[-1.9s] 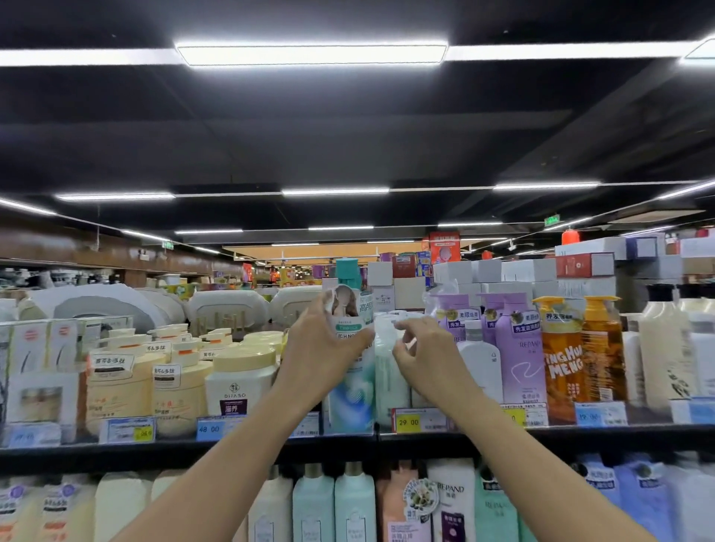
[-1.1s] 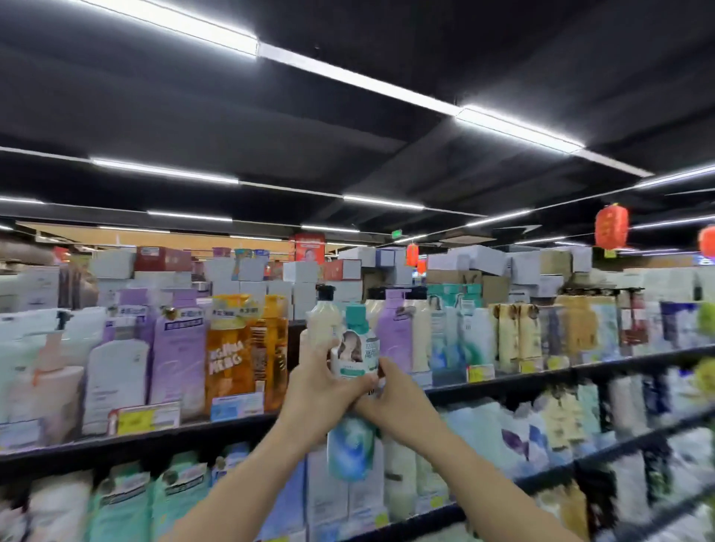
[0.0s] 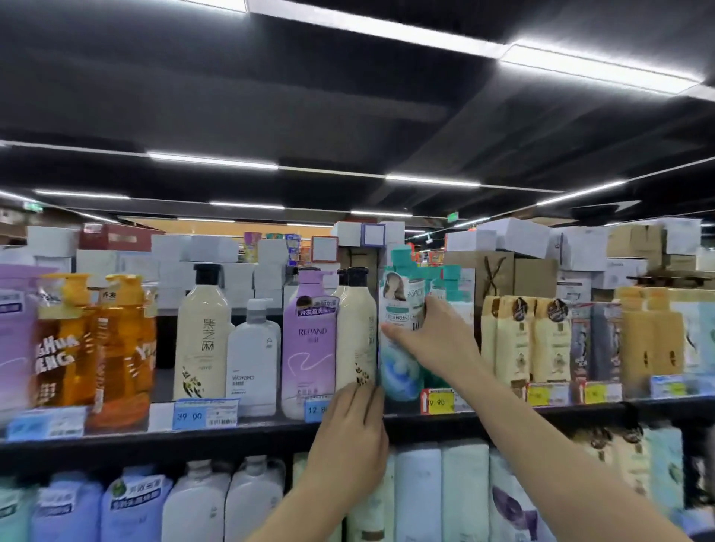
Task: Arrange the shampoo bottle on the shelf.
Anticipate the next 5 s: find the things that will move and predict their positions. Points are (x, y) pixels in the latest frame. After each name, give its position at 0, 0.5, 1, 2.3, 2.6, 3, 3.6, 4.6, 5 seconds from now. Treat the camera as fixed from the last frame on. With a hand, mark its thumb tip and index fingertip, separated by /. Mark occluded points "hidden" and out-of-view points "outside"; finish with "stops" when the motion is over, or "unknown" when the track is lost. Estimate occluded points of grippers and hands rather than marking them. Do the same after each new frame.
teal and white shampoo bottle: (401, 332) (403, 345) stops
cream bottle with black cap: (355, 335) (355, 335) (355, 353) (348, 323) (375, 314) (364, 334) (357, 347) stops
purple Repand pump bottle: (309, 346) (309, 346) (309, 346) (309, 346) (309, 346) (309, 346) (304, 349) (302, 347) (293, 308)
left hand: (377, 429)/(376, 396) (378, 424)/(382, 394) (311, 392)/(313, 375) (214, 318)/(183, 287) (219, 322)/(201, 295) (243, 333)/(232, 309) (203, 322)/(189, 297) (225, 321)/(187, 288) (207, 316)/(186, 293)
right hand: (383, 325)/(407, 314) (391, 323)/(425, 292) (331, 295)/(357, 291) (329, 229)/(348, 240) (361, 229)/(378, 241) (348, 268)/(364, 289) (299, 276)/(329, 284) (291, 285)/(304, 297) (279, 233)/(300, 245)

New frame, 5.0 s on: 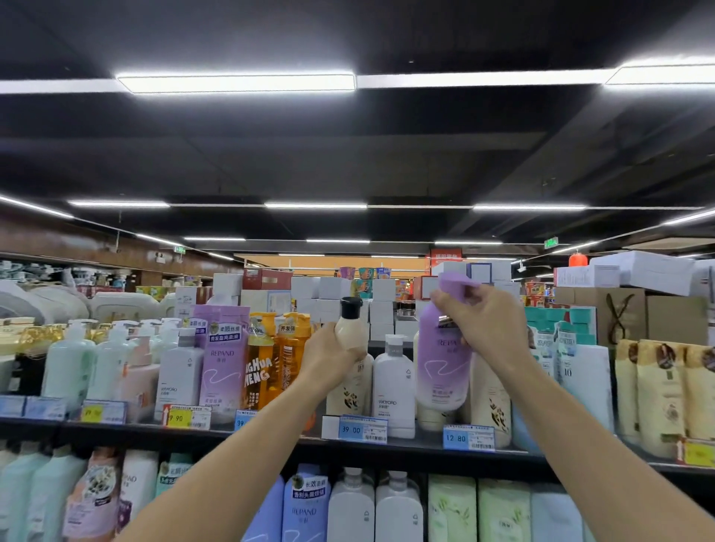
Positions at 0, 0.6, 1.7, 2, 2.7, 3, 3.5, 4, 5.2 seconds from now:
cream bottle with black cap: (350, 362) (363, 336) (446, 381) (445, 380) (423, 371) stops
purple Repand pump bottle: (444, 348) (448, 341) (522, 405) (503, 416) (290, 459) (239, 439) (245, 388) (233, 343) (220, 369)
purple Repand pump bottle: (223, 367) (223, 367) (223, 367) (223, 367) (223, 367) (223, 367) (219, 363) (171, 319) (98, 408)
left hand: (365, 349)/(347, 330) (377, 321)/(364, 301) (463, 362)/(447, 343) (440, 347)/(430, 327) (302, 475)/(289, 424) (207, 422)/(221, 395) (237, 305)/(235, 314) (189, 248)/(196, 254) (136, 325)/(150, 317)
right hand: (434, 288)/(446, 296) (441, 271)/(453, 295) (510, 330)/(521, 352) (489, 345)/(502, 366) (277, 432)/(287, 397) (210, 422)/(230, 396) (220, 371)/(244, 350) (214, 323)/(234, 307) (204, 345)/(220, 332)

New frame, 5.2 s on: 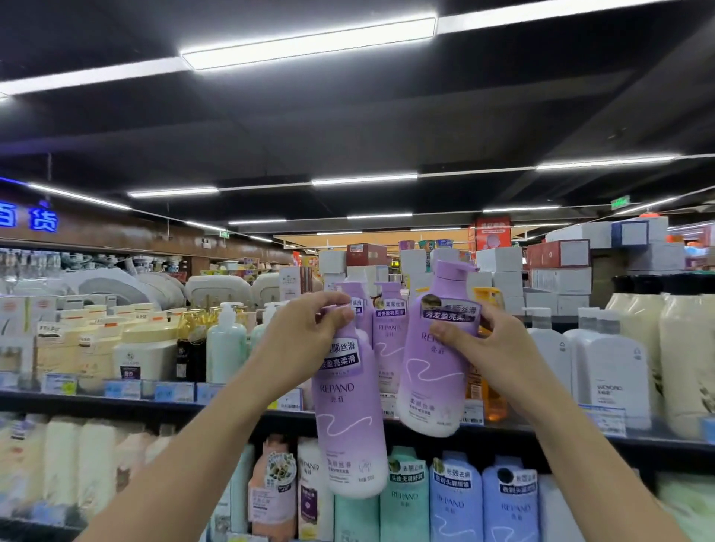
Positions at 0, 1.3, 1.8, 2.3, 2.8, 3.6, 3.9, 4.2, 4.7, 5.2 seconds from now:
purple Repand pump bottle: (437, 353) (459, 348) (454, 351) (440, 357) (447, 371) (343, 326) (338, 346) (344, 348) (344, 340) (344, 340)
purple Repand pump bottle: (349, 402) (382, 313) (391, 328) (393, 340) stops
white rectangular pump bottle: (348, 361) (348, 361) (348, 361) (348, 361) (345, 360) (263, 372) (250, 403) (260, 411) (409, 405) (604, 369)
left hand: (346, 305)/(349, 295) (378, 232)/(378, 223) (399, 259)/(401, 259) (389, 272)/(387, 283) (362, 313)/(345, 309) (282, 303)/(273, 294) (269, 335)/(261, 319) (281, 343)/(275, 328) (426, 331)/(417, 320) (609, 290)/(580, 280)
right hand: (434, 326)/(441, 310) (453, 326)/(466, 310) (447, 329)/(456, 308) (434, 335)/(443, 316) (440, 346)/(450, 329) (331, 314)/(347, 293) (319, 332)/(338, 309) (337, 324)/(354, 306) (415, 384)/(417, 346) (601, 336)/(591, 310)

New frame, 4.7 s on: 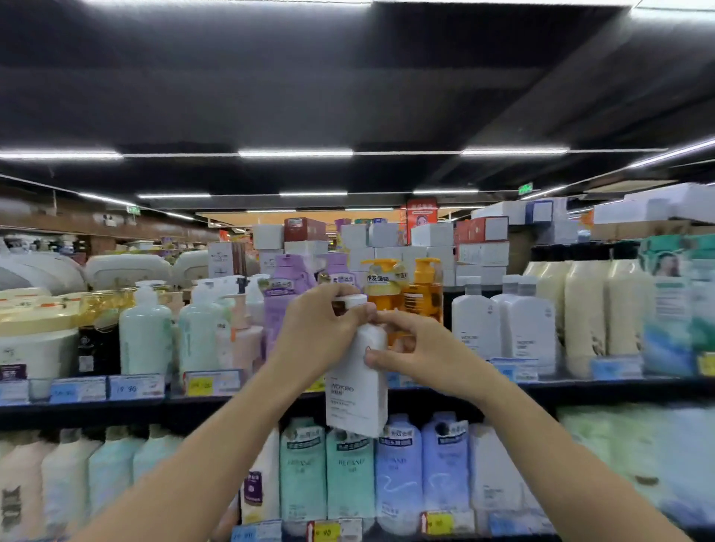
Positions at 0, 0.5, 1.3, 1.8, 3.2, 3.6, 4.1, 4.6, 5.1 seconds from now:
white rectangular pump bottle: (356, 374) (538, 324) (517, 326) (494, 329) hidden hidden hidden hidden hidden
pale pink pump bottle: (248, 344) (248, 344) (248, 344) (248, 344) (219, 342) (211, 342) (225, 344) (208, 336) (129, 274)
mint green pump bottle: (146, 335) (146, 335) (146, 335) (146, 335) (146, 335) (146, 335) (146, 335) (160, 345) (119, 289)
left hand: (371, 301)/(361, 291) (528, 256)/(505, 248) (505, 284)/(484, 281) (341, 351)/(335, 346) (156, 399)/(162, 383) (154, 403)/(162, 387) (139, 331)/(142, 311) (139, 290)/(147, 290) (85, 224)/(84, 219)
right hand: (361, 353)/(362, 316) (521, 297)/(512, 276) (513, 309)/(508, 297) (368, 348)/(366, 338) (209, 339)/(230, 330) (192, 344)/(224, 335) (222, 300)/(243, 304) (216, 292)/(227, 303) (141, 208)/(166, 222)

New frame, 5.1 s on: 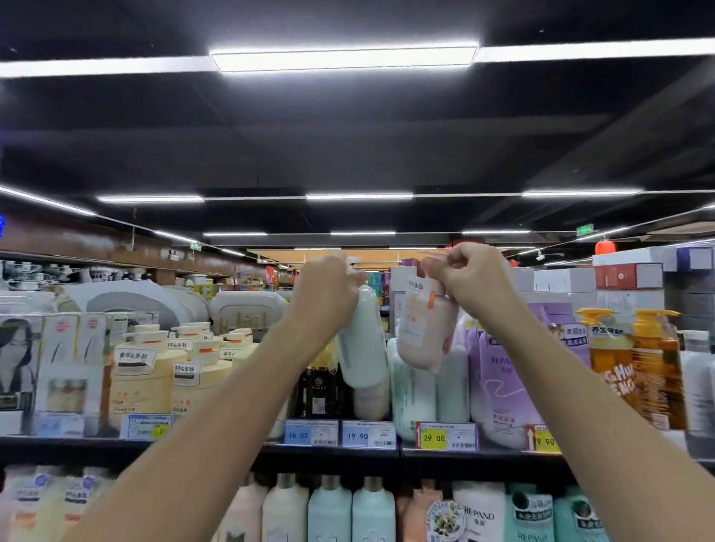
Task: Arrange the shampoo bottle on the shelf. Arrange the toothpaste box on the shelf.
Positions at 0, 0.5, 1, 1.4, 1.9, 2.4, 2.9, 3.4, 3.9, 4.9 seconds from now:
pale pink pump bottle: (427, 322) (365, 375) (373, 389) (373, 391) (373, 391) (373, 391) (373, 391) (373, 391) (373, 391) hidden
mint green pump bottle: (362, 333) (315, 356) (328, 358) (377, 346) (458, 365) (458, 390) (453, 383) (453, 383) (453, 383) hidden
left hand: (366, 271)/(351, 265) (327, 285)/(311, 260) (334, 290)/(320, 261) (388, 280)/(372, 255) (474, 311)/(456, 291) (473, 339)/(457, 339) (461, 420)/(453, 399) outside outside unknown
right hand: (421, 258)/(436, 270) (356, 322)/(367, 331) (367, 349)/(372, 359) (409, 307)/(404, 315) (496, 341)/(486, 350) (488, 377)/(481, 388) (478, 404)/(469, 400) outside outside unknown

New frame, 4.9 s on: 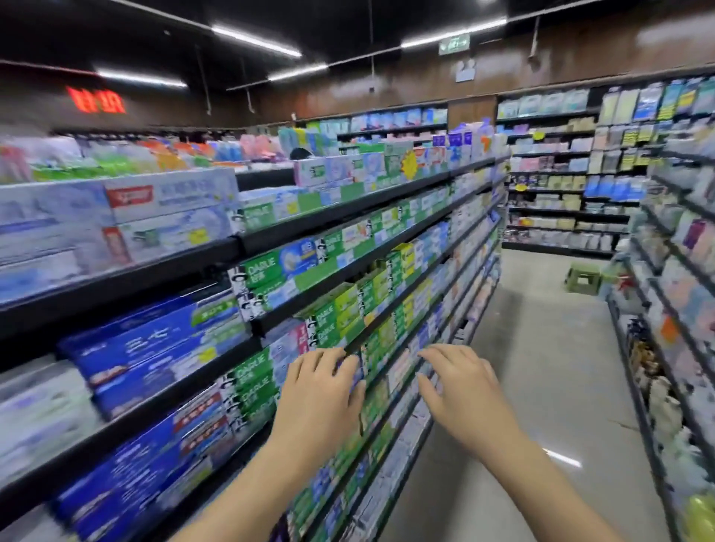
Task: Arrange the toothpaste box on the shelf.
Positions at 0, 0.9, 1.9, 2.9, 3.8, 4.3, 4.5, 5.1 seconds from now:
right hand: (420, 381)/(421, 360) outside unknown

